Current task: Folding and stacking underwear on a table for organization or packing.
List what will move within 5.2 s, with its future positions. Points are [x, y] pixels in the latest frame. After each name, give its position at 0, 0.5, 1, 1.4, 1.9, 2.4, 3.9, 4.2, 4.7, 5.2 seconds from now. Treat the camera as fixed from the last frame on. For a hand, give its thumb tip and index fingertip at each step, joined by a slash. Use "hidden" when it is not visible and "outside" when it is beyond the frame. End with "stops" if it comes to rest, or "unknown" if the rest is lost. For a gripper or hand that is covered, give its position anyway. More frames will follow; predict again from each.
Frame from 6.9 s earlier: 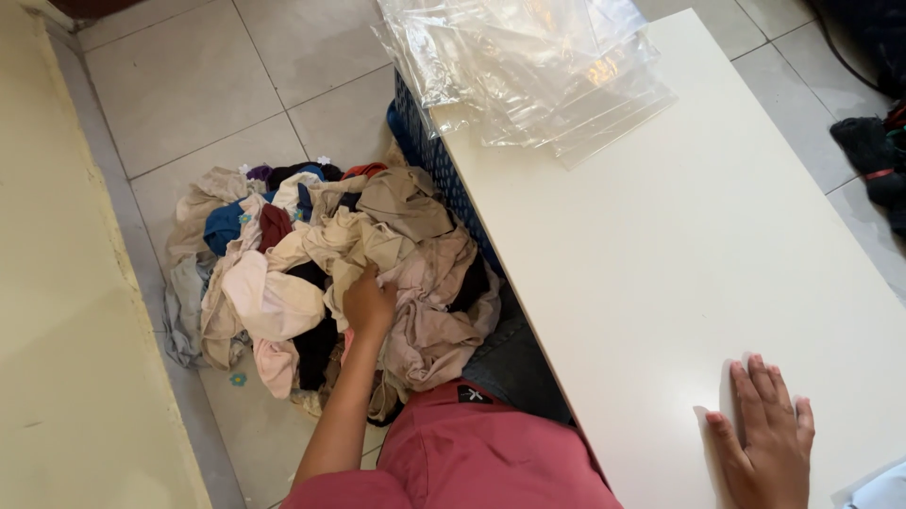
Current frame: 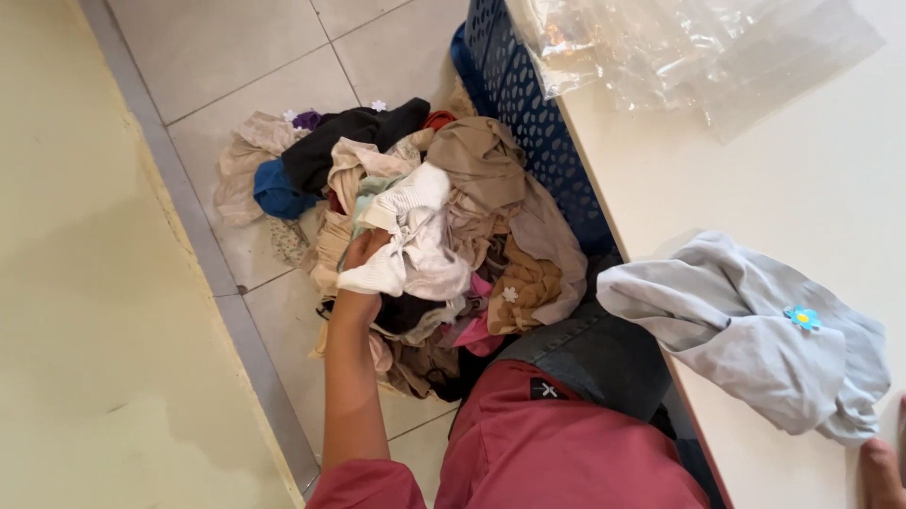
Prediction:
light gray underwear with blue flower: [750, 332] [750, 332] [750, 332] [750, 332] [853, 383] [802, 408] outside [905, 412] outside [872, 483]
crumpled taupe underwear: hidden hidden hidden [501, 256] outside outside stops
left hand: [407, 240]/[393, 258] [459, 248]/[465, 243] [506, 262]/[512, 259] [489, 236]/[492, 222] outside [883, 346]/outside outside [798, 368]/[834, 357] [891, 371]/[882, 366] [882, 428]/[898, 420]

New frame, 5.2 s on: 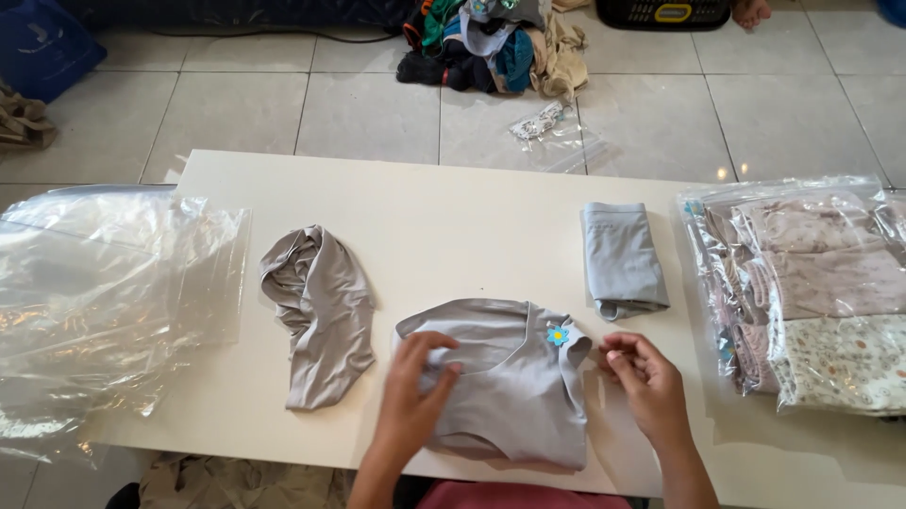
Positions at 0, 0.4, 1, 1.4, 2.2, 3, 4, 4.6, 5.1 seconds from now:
light gray underwear with blue flower: [495, 385] [490, 379] [470, 369] [451, 380] [491, 391] [493, 408] [530, 388] [453, 374] [505, 361]
left hand: [455, 364]/[456, 349] [551, 377]/[547, 355] [506, 364]/[528, 351] [362, 331]/[380, 325] [304, 341]/[323, 335] [319, 422]/[324, 427] [414, 336]/[420, 333] [306, 369]/[305, 376] [332, 329]/[332, 312]
right hand: [611, 353]/[605, 341] [563, 360]/[559, 356] [527, 394]/[538, 356] [535, 425]/[528, 413] [654, 401]/[643, 399] [676, 403]/[663, 414] [663, 393]/[661, 407] [589, 361]/[591, 362] [710, 337]/[698, 324]

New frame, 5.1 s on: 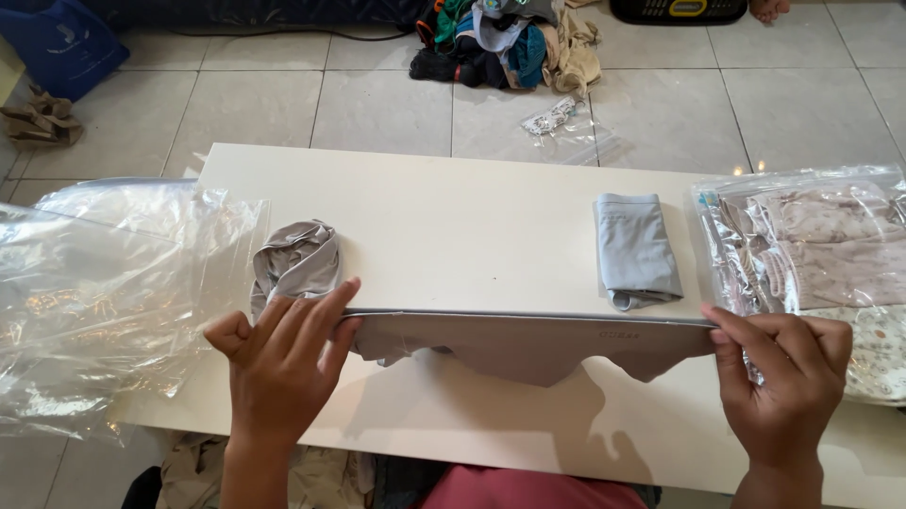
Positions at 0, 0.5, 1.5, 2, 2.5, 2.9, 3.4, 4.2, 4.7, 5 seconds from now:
light gray underwear with blue flower: [521, 342] [540, 360] [487, 343] [483, 344] [485, 326] [478, 306] [487, 291] [477, 295] stops
left hand: [353, 310]/[354, 294] [352, 349]/[344, 346] [371, 273]/[359, 265] [457, 324]/[447, 278] [478, 431]/[479, 424] [443, 319]/[435, 288] [471, 297]/[481, 281] [494, 324]/[455, 283] [359, 370]/[384, 340] [358, 368]/[371, 353]
right hand: [725, 323]/[713, 311] [758, 345]/[747, 342] [585, 243]/[584, 235] [519, 311]/[522, 264] [524, 431]/[524, 427] [518, 303]/[513, 265] [507, 294]/[514, 260] [515, 270]/[516, 249] [502, 313]/[497, 312] [449, 448]/[421, 435]

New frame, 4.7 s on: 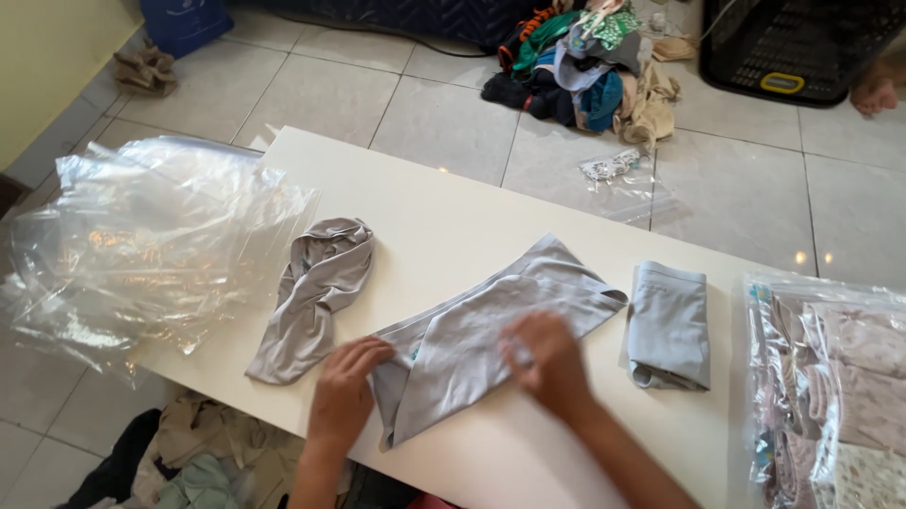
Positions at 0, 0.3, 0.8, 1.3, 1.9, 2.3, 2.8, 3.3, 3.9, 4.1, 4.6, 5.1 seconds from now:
light gray underwear with blue flower: [488, 336] [486, 333] [478, 340] [474, 366] [504, 333] [511, 323] [501, 356] [501, 355] [500, 356] [499, 353] stops
left hand: [360, 373]/[392, 350] [360, 371]/[376, 360] [359, 386]/[367, 372] [370, 412]/[375, 412] [442, 336]/[445, 288] [453, 355]/[458, 353] [467, 397]/[467, 386] [465, 378]/[458, 381] [455, 370]/[456, 355] [453, 371]/[456, 352] [518, 410]/[509, 353] [450, 284]/[452, 275]
right hand: [513, 355]/[508, 353] [427, 477]/[403, 456] [420, 459]/[428, 464] [454, 487]/[454, 492] [524, 387]/[549, 351] [488, 425]/[487, 405] [568, 379]/[564, 373] [552, 378]/[559, 369] [550, 371]/[551, 352] [554, 363]/[566, 338] [558, 359]/[554, 345] [538, 275]/[534, 256]

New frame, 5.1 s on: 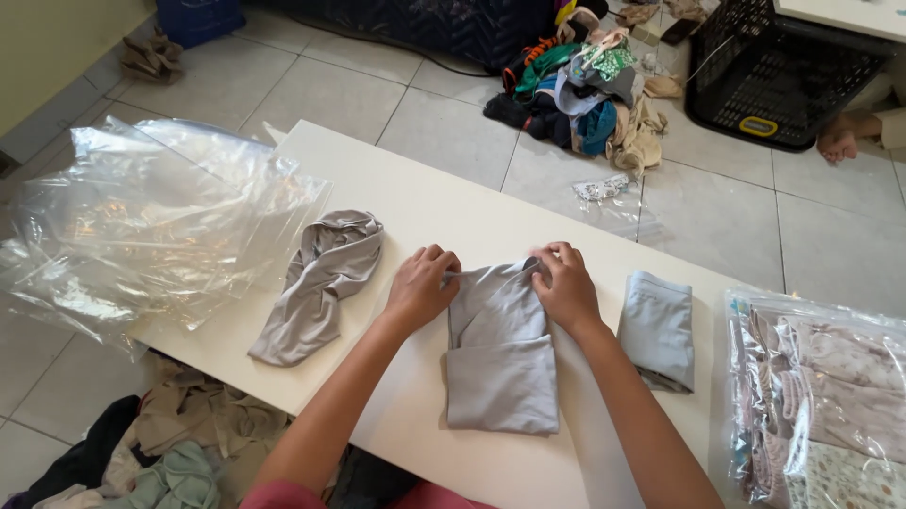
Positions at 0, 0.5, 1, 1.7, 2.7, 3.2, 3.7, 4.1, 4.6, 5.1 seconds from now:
light gray underwear with blue flower: [500, 346] [501, 374] [502, 378] [499, 346] [502, 351] [497, 351] [496, 348] [499, 351] [500, 359] [502, 377]
left hand: [454, 282]/[456, 273] [462, 366]/[459, 378] [457, 386]/[457, 396] [457, 363]/[453, 353] [465, 381]/[451, 342] [457, 402]/[437, 354] [468, 435]/[493, 407] [450, 339]/[453, 311] [451, 288]/[447, 282] [452, 355]/[457, 348]
right hand: [538, 278]/[535, 260] [555, 393]/[555, 391] [565, 401]/[562, 403] [542, 365]/[548, 350] [552, 386]/[568, 345] [552, 402]/[563, 370] [538, 450]/[511, 408] [541, 348]/[535, 317] [531, 281]/[528, 275] [547, 357]/[544, 356]

